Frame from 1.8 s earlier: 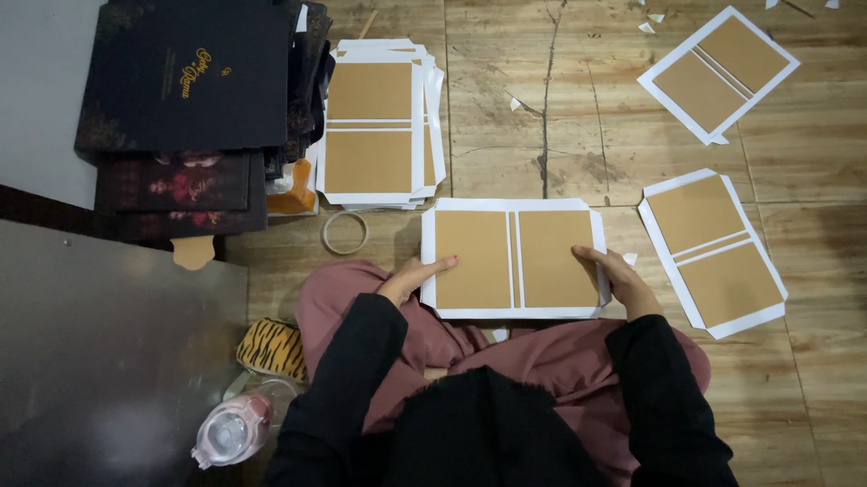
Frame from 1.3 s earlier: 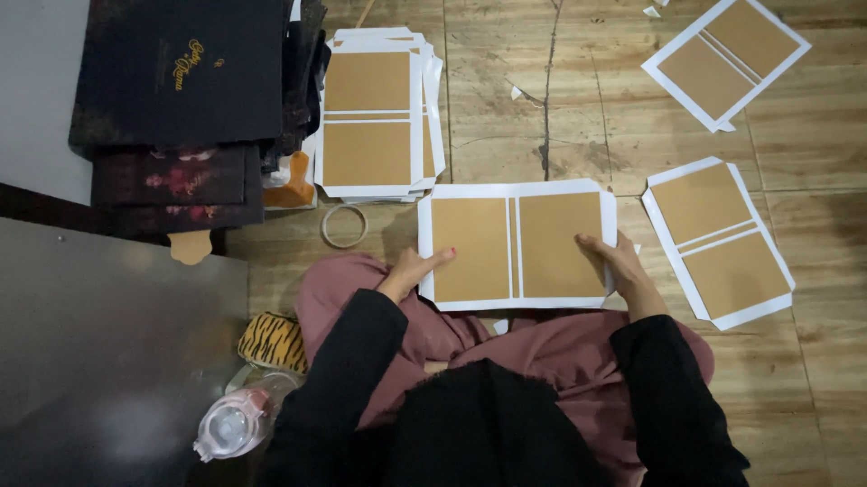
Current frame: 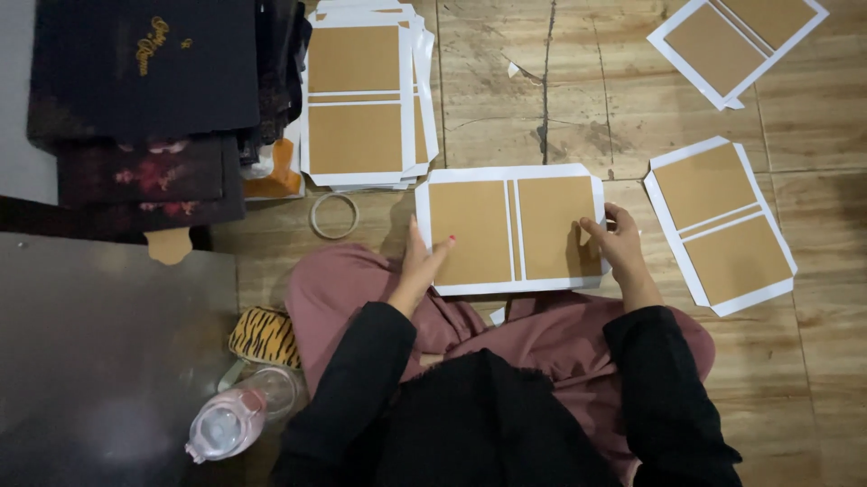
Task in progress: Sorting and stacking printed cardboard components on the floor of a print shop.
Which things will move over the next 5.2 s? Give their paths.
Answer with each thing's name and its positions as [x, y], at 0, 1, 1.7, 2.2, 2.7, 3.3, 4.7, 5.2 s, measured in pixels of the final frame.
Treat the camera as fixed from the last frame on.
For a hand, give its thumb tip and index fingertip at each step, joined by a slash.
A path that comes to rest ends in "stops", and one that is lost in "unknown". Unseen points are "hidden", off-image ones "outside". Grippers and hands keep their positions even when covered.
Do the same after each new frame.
stack of brown and white cardboard covers: [512, 230] [512, 242] [512, 242] [512, 242] [512, 242] [512, 242] [512, 242] [518, 249]
brown cardboard cover with white border: hidden outside outside [570, 94] [548, 102] [552, 51] [513, 250] hidden
left hand: [456, 237]/[414, 216] [354, 155]/[363, 175] [430, 173]/[393, 152] [496, 217]/[475, 172] [495, 216]/[473, 170] [492, 220]/[469, 176] [444, 258]/[418, 241] [438, 261]/[418, 246]
right hand: [579, 221]/[604, 210] [599, 221]/[627, 200] [616, 150]/[642, 136] [613, 119]/[662, 108] [611, 124]/[639, 125] [633, 48]/[633, 39] [587, 255]/[602, 250] [593, 260]/[618, 253]

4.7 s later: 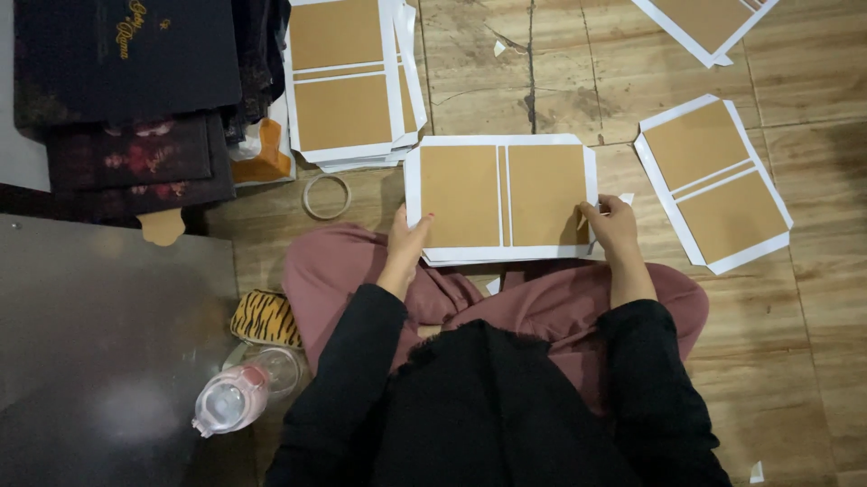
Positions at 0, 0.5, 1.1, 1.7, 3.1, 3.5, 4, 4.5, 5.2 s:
stack of brown and white cardboard covers: [503, 203] [510, 202] [534, 198] [560, 190] [532, 201] [534, 196] [538, 196] [534, 188] [526, 168]
left hand: [436, 213]/[411, 202] [431, 219]/[410, 206] [459, 221]/[452, 207] [447, 223]/[442, 205] [452, 220]/[424, 195] [454, 221]/[423, 194] [452, 224]/[425, 206] [441, 233]/[420, 209] [445, 228]/[421, 213]
right hand: [581, 206]/[596, 201] [585, 207]/[611, 199] [610, 192]/[622, 193] [668, 199]/[678, 174] [600, 233]/[615, 194] [604, 226]/[620, 194] [601, 227]/[615, 197] [599, 227]/[609, 200] [597, 208]/[613, 185]

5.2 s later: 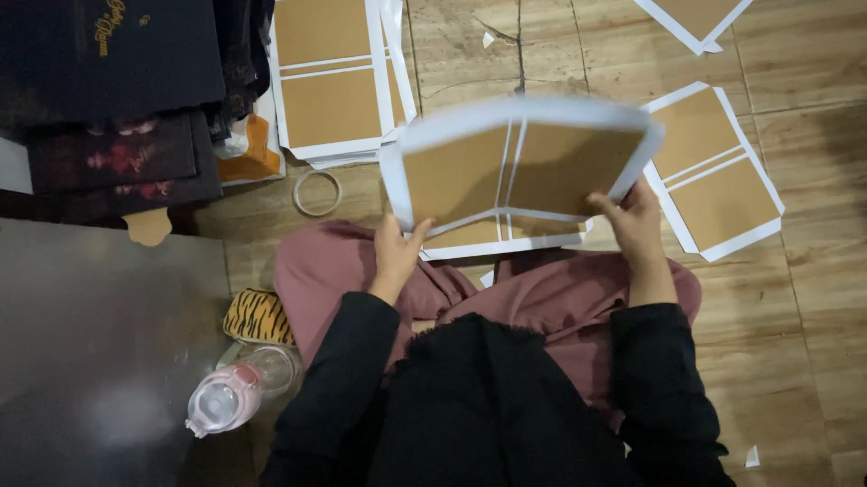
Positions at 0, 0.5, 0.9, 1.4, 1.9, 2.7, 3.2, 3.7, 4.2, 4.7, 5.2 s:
stack of brown and white cardboard covers: [515, 165] [494, 187] [494, 194] [491, 186] [496, 191] [496, 198] [489, 199] stops
brown cardboard cover with white border: [706, 169] [706, 169] [706, 169] [706, 169] [706, 169] [730, 125] [470, 188] [481, 195] [480, 183] [468, 168] [470, 172]
left hand: [433, 225]/[409, 209] [429, 235]/[411, 236] [424, 234]/[404, 234] [440, 216]/[412, 207] [447, 223]/[414, 208] [446, 225]/[407, 202] [427, 201]/[419, 199] [419, 220]/[415, 209] [411, 203]/[404, 193] [388, 175]/[380, 165] [380, 169]/[374, 167]
right hand: [587, 204]/[603, 180] [577, 204]/[585, 191] [568, 201]/[590, 184] [553, 199]/[576, 188] [608, 151]/[632, 159] [687, 116]/[691, 117] [452, 270]/[453, 271] [508, 208]/[527, 184] [593, 161]/[587, 160] [601, 161]/[588, 150] [616, 166]/[606, 154]

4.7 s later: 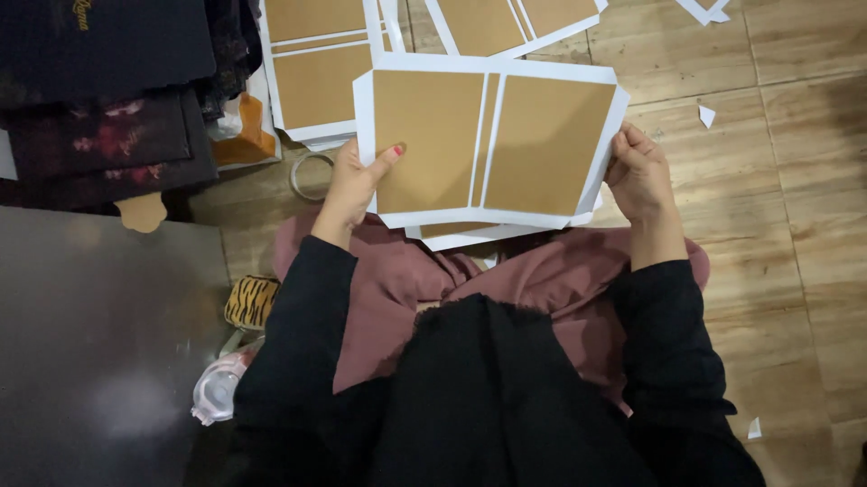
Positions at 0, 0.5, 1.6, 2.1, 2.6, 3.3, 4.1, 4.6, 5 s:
brown cardboard cover with white border: [488, 141] [494, 141] [519, 159] [500, 156] [413, 4] [334, 56] [304, 37] hidden hidden
loose bundle of brown and white cardboard covers: [322, 46] [322, 46] [322, 46] [322, 46] [322, 46] [322, 46] [320, 41] [404, 89] [488, 209]
left hand: [402, 151]/[393, 140] [395, 144]/[389, 141] [429, 190]/[391, 154] [424, 182]/[388, 155] [301, 157]/[317, 151] [274, 132]/[301, 130] [278, 118]/[296, 132] [317, 133]/[317, 139] [357, 241]/[360, 214]
right hand: [619, 135]/[606, 124] [638, 138]/[626, 126] [543, 203]/[554, 199] [534, 200]/[535, 203] outside [374, 41]/[390, 46] [342, 40]/[371, 50] [430, 113]/[440, 124] [727, 277]/[647, 207]

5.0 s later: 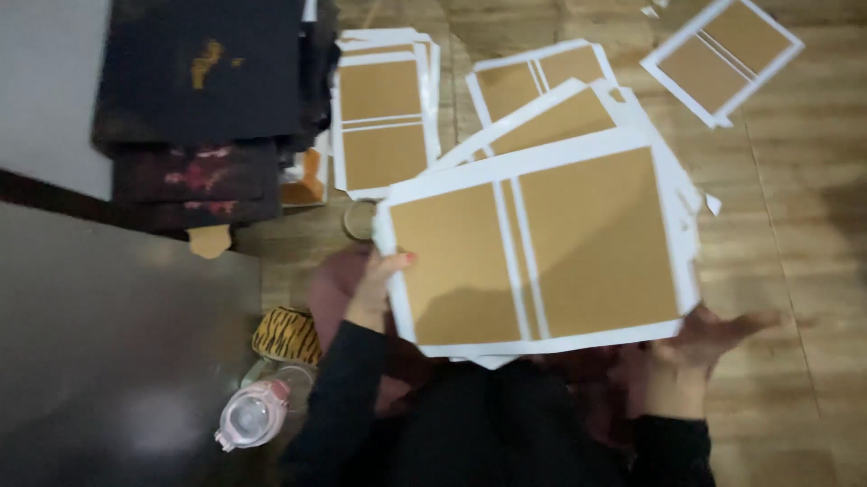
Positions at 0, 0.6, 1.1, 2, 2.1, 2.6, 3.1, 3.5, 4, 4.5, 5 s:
loose bundle of brown and white cardboard covers: [528, 243] [475, 281] [481, 278] [540, 288] [554, 284] [550, 230] [549, 224] [553, 239] [545, 231] stops
left hand: [405, 262]/[409, 239] [407, 259]/[391, 246] [415, 264]/[394, 248] [424, 308]/[425, 271] [435, 304]/[439, 260] [453, 242]/[441, 199] [470, 240]/[445, 206] [470, 250]/[436, 190] [482, 258]/[434, 188] [477, 257]/[436, 193] [463, 258]/[437, 214]
right hand: [759, 319]/[680, 251] [557, 273]/[589, 266] [567, 273]/[595, 269] [638, 324]/[652, 284] [638, 326]/[651, 258] [643, 276]/[660, 236] [615, 255]/[646, 230] [628, 272]/[665, 225] [602, 275]/[639, 229] [604, 276]/[638, 231] [597, 276]/[629, 229]

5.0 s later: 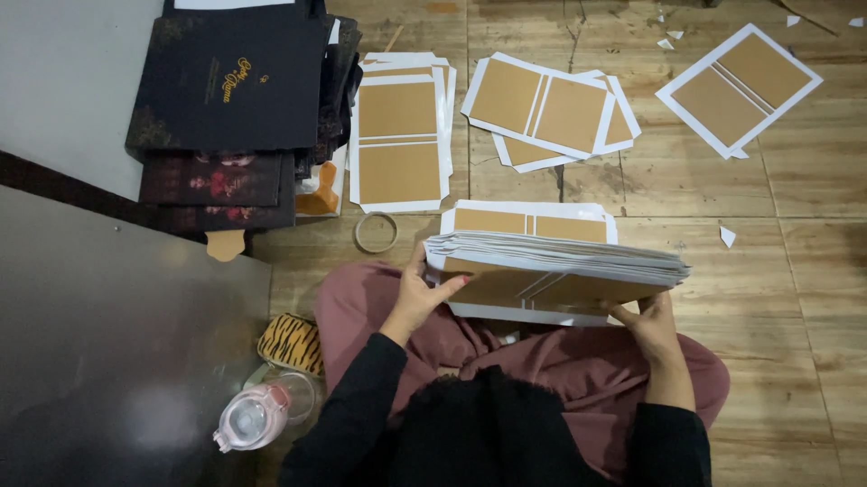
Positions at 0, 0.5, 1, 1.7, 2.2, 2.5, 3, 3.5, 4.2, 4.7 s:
loose bundle of brown and white cardboard covers: [553, 268] [554, 275] [559, 240] [439, 126] [395, 141] stops
brown cardboard cover with white border: [561, 137] [561, 137] [561, 137] [561, 137] [561, 137] [561, 137] [561, 137] [543, 83] [534, 88] [510, 91]
brown cardboard cover with white border: [538, 106] [538, 106] [538, 106] [538, 106] [538, 106] [538, 106] [538, 106] [538, 106] [520, 99] [520, 94]
left hand: [470, 288]/[447, 245] [467, 292]/[451, 259] [462, 283]/[454, 256] [403, 191]/[412, 187] [395, 210]/[389, 207] [456, 232]/[427, 227] [509, 236]/[497, 193] stops
right hand: [603, 315]/[636, 270] [602, 313]/[621, 283] [629, 265]/[662, 234] [484, 45]/[488, 12] [552, 187]/[566, 165] [606, 243]/[619, 247] [592, 149]/[630, 146] [587, 135]/[640, 124] [569, 127]/[611, 134] [567, 117]/[582, 128]

